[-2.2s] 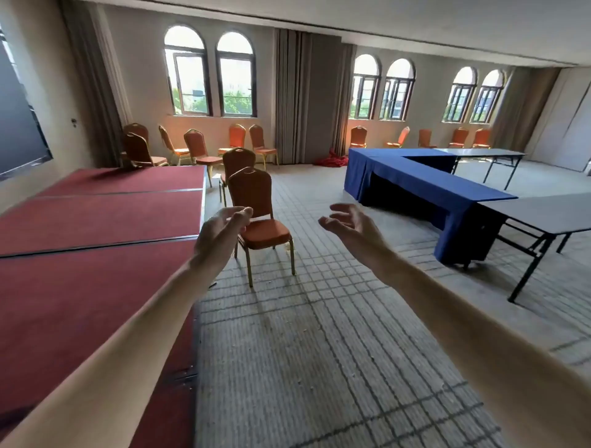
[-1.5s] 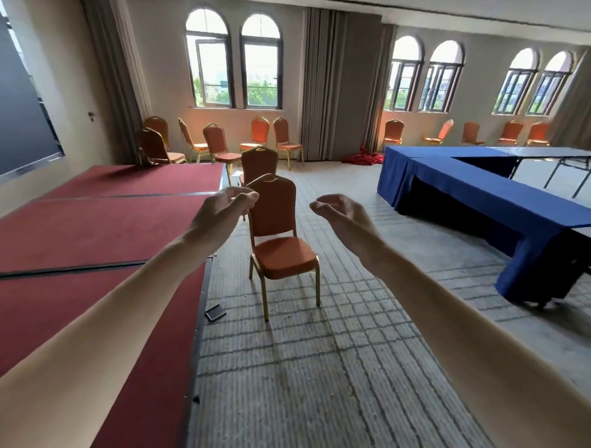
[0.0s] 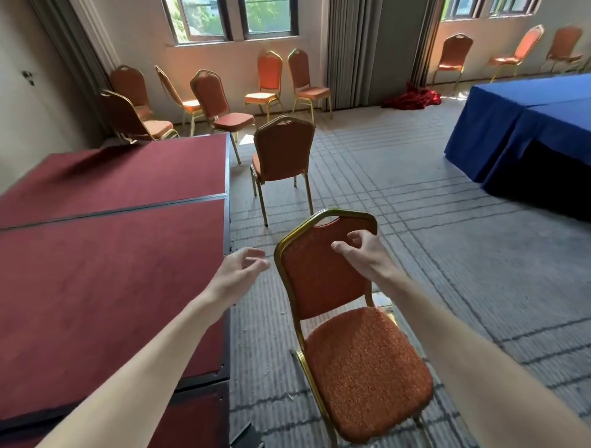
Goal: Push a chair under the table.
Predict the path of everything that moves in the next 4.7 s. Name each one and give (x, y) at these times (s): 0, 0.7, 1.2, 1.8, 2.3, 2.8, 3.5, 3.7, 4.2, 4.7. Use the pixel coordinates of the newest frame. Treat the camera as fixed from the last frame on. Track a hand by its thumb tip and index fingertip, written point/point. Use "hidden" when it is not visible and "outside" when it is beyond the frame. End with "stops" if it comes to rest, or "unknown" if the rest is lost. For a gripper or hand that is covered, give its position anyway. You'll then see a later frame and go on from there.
orange banquet chair with gold frame: (346, 319) (346, 319) (332, 314) (345, 328) (329, 352) (355, 374) outside outside outside outside
left hand: (268, 258)/(268, 252) (311, 198)/(314, 198) (330, 201)/(337, 202) (324, 211)/(341, 216) (327, 230)/(332, 241) (394, 273)/(385, 275) outside/(583, 404) outside outside outside
right hand: (333, 240)/(348, 234) (319, 205)/(328, 210) (322, 209)/(326, 217) (306, 211)/(308, 215) (316, 244)/(319, 255) (380, 277)/(381, 288) (558, 395)/(554, 423) outside outside outside

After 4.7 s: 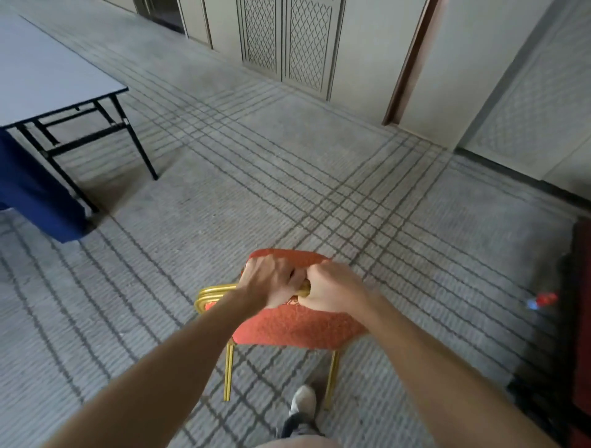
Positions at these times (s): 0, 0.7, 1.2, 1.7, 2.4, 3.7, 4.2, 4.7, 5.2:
orange banquet chair with gold frame: (291, 319) (297, 213) (297, 154) (298, 111) (299, 78) (243, 30) (231, 22) (215, 15) (196, 9)
left hand: (301, 264)/(282, 277) (292, 148)/(287, 163) (291, 102)/(285, 114) (291, 84)/(283, 96) (286, 51)/(283, 62) (234, 11)/(232, 18) (216, 5)/(218, 10) outside/(197, 4) outside
right hand: (303, 290)/(314, 285) (296, 166)/(307, 166) (290, 115)/(302, 119) (293, 97)/(295, 95) (288, 57)/(295, 64) (237, 21)/(240, 23) (218, 11)/(223, 15) (201, 0)/(207, 2) outside

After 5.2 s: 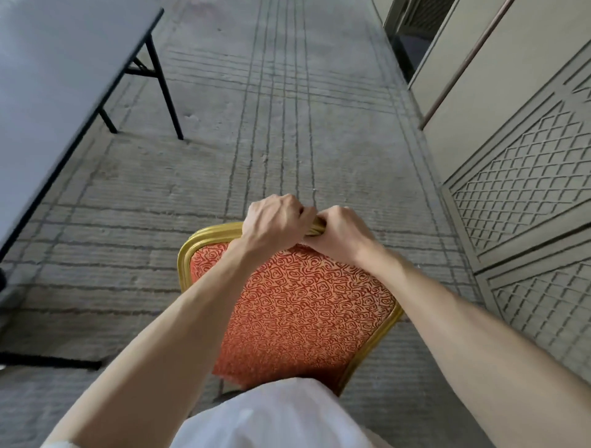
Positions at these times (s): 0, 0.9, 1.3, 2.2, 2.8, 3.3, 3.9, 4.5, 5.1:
orange banquet chair with gold frame: (291, 319) (315, 130) (319, 86) (280, 21) outside outside outside outside outside
left hand: (310, 201)/(287, 221) (309, 97)/(295, 112) (304, 55)/(296, 72) outside/(260, 10) outside/(218, 0) outside/(207, 1) outside outside outside/(189, 7)
right hand: (295, 233)/(315, 238) (311, 115)/(315, 119) (307, 71)/(315, 78) (270, 13)/(279, 12) outside (209, 5)/(210, 2) outside outside (189, 4)/(191, 5)

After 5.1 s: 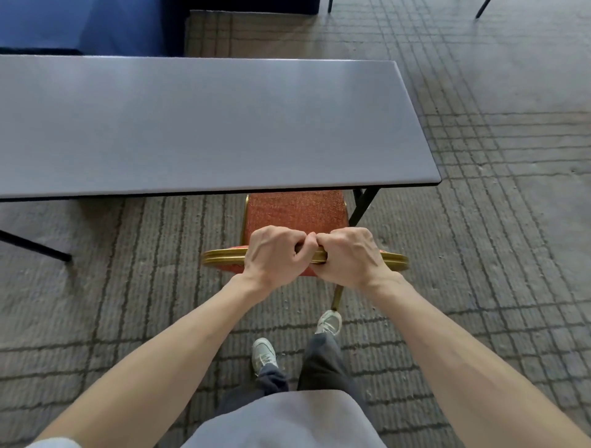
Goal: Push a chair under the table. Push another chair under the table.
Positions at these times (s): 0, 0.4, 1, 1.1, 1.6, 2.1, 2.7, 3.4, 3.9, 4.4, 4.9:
orange banquet chair with gold frame: (297, 245) (321, 200) (304, 195) (302, 194) (287, 177) (296, 166) (310, 174) (329, 181) hidden hidden hidden
left hand: (309, 231)/(294, 257) (307, 189)/(298, 211) (307, 172)/(297, 193) (307, 170)/(298, 191) (308, 161)/(298, 184) (311, 153)/(302, 174) (318, 164)/(312, 181) (187, 150)/(189, 160) outside unknown
right hand: (313, 254)/(322, 255) (312, 218)/(318, 215) (312, 198)/(320, 199) (312, 196)/(318, 197) (306, 186)/(309, 184) (314, 177)/(318, 174) (330, 180)/(324, 178) (207, 160)/(194, 166) outside outside outside

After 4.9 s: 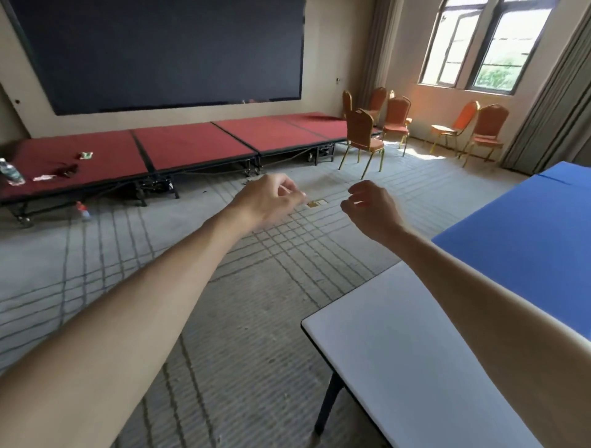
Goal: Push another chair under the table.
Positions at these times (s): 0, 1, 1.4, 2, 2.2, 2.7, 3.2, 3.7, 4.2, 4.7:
left hand: (308, 190)/(301, 192) (259, 121)/(259, 121) (268, 99)/(268, 99) (269, 92)/(269, 92) (276, 93)/(278, 93) (298, 92)/(299, 92) (317, 93)/(318, 93) (331, 94)/(333, 94) (351, 99)/(351, 98) (358, 108)/(359, 109)
right hand: (341, 201)/(347, 191) (277, 124)/(282, 123) (283, 104)/(288, 103) (283, 98)/(288, 96) (288, 97)/(293, 96) (310, 95)/(314, 95) (326, 96)/(329, 96) (339, 96)/(343, 95) (358, 100)/(361, 100) (359, 112)/(364, 111)

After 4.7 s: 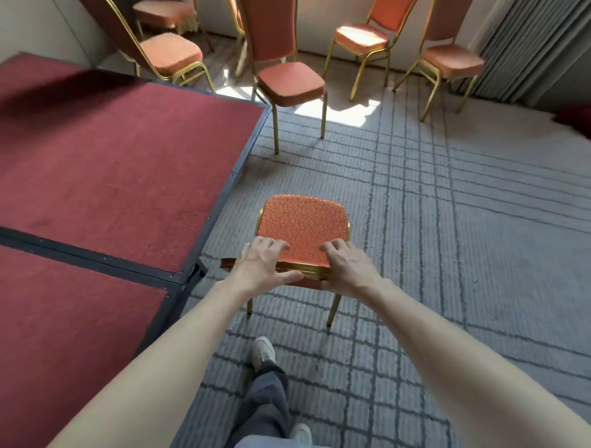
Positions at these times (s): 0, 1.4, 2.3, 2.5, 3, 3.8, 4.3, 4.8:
orange banquet chair with gold frame: (300, 254) (318, 174) (414, 258) (404, 304) (301, 411) outside outside outside
left hand: (304, 272)/(290, 245) (349, 45)/(339, 63) (490, 166)/(465, 164) (472, 223)/(463, 229) outside/(356, 444) outside unknown
right hand: (316, 284)/(322, 248) (346, 67)/(349, 68) (449, 181)/(453, 187) (447, 233)/(446, 245) (333, 440)/(318, 442) outside unknown

